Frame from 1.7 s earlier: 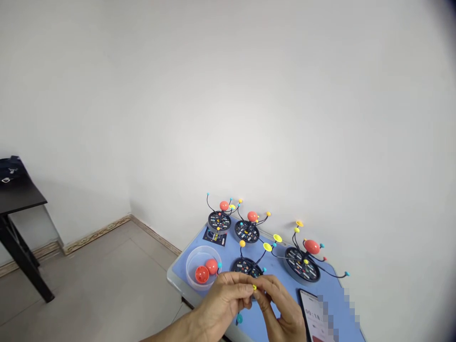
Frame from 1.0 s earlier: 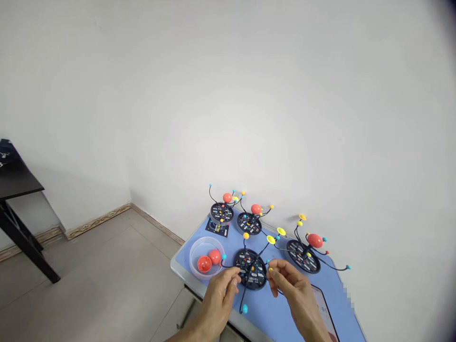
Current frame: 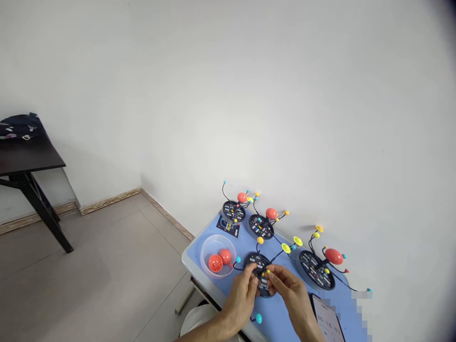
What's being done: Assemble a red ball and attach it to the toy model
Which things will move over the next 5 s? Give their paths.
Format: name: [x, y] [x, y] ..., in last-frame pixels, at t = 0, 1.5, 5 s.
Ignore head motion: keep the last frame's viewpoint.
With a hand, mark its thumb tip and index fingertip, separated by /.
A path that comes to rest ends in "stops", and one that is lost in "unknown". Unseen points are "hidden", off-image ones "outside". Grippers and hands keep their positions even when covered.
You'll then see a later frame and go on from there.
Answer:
left hand: [257, 276]/[259, 265] [261, 271]/[266, 284] [235, 248]/[237, 254]
right hand: [267, 270]/[264, 272] [266, 274]/[255, 279] [289, 306]/[280, 290]

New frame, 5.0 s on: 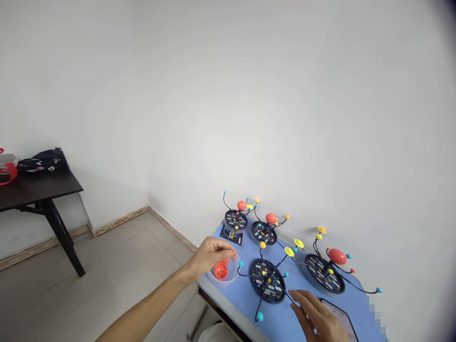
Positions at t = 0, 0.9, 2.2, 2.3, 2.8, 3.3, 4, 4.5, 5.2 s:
small red bead: [234, 256] [263, 315] [281, 281] [277, 266] [263, 251] hidden hidden hidden hidden
left hand: [235, 251]/[237, 258] [262, 311]/[263, 328] [246, 246]/[244, 252] [250, 243]/[246, 245] [265, 260]/[266, 259] [267, 260]/[263, 263] [267, 258]/[263, 262] [269, 254]/[264, 262] [271, 257]/[272, 261]
right hand: [289, 305]/[281, 291] [264, 320]/[256, 308] [281, 283]/[280, 286] [277, 264]/[277, 270] [263, 251]/[262, 257] [262, 253]/[259, 257] [261, 251]/[259, 255] [264, 251]/[259, 261] [269, 253]/[265, 263]

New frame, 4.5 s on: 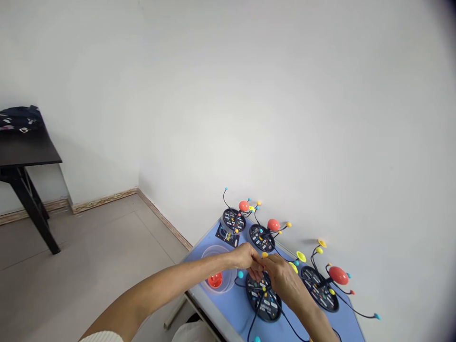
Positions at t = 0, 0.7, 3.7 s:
red ball half: [214, 280] [214, 280] [216, 243]
left hand: [271, 265]/[265, 273] [271, 267]/[270, 271] [225, 246]/[225, 249]

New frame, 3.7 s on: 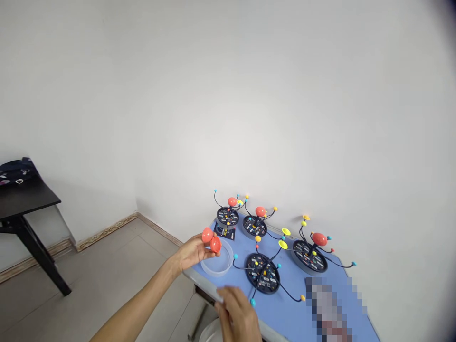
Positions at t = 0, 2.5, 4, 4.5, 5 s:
red ball half: [207, 236] outside outside [243, 341] [238, 341]
red ball half: [215, 245] outside outside outside outside
left hand: [215, 237]/[217, 240] outside/[262, 326] outside [236, 320]/[251, 335] [239, 337]/[246, 337]

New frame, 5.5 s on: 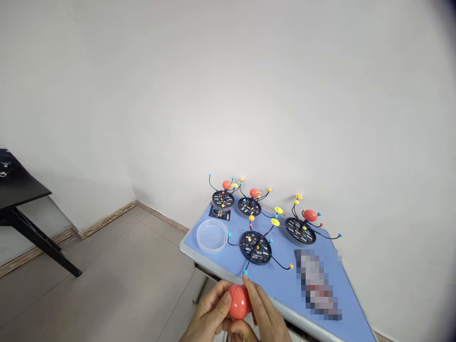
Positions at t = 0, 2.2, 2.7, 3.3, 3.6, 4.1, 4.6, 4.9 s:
red ball half: [235, 302] [246, 296] [241, 292] [238, 272] [237, 270] [251, 266] [249, 274] [246, 271]
red ball half: [243, 302] [256, 294] [250, 294] [246, 272] [245, 270] [259, 268] [258, 275] [255, 272]
left hand: [231, 290]/[242, 299] [252, 312]/[254, 276] [246, 309]/[249, 285] [234, 257]/[247, 277] [230, 252]/[250, 280] [238, 243]/[264, 291] [241, 253]/[256, 291] [235, 253]/[251, 276]
right hand: [236, 326]/[242, 276] [253, 299]/[240, 289] [252, 315]/[246, 275] [248, 292]/[247, 251] [246, 283]/[244, 249] [259, 262]/[256, 284] [254, 288]/[247, 262] [247, 284]/[248, 257]

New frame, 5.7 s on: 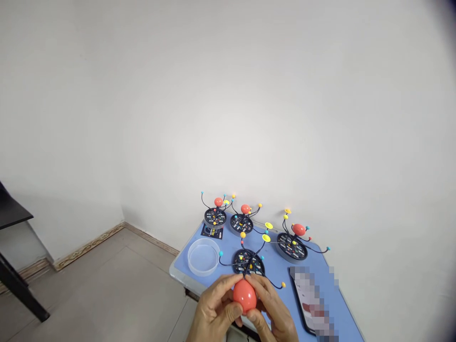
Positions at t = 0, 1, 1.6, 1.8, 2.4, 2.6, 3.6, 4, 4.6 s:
red ball half: [241, 295] [244, 303] [246, 304] [244, 304] [244, 316] [245, 318] [247, 312] [249, 294] [258, 272]
red ball half: [249, 296] [251, 302] [254, 302] [252, 303] [252, 312] [252, 312] [255, 310] [257, 293] [265, 273]
left hand: [240, 303]/[245, 278] [239, 314]/[243, 284] [250, 321]/[248, 284] [252, 320]/[247, 286] [242, 325]/[248, 297] [245, 325]/[248, 296] [254, 321]/[254, 294] [259, 309]/[255, 275] [262, 296]/[257, 258]
right hand: [252, 312]/[246, 279] [254, 293]/[238, 286] [257, 301]/[245, 285] [257, 302]/[244, 286] unknown

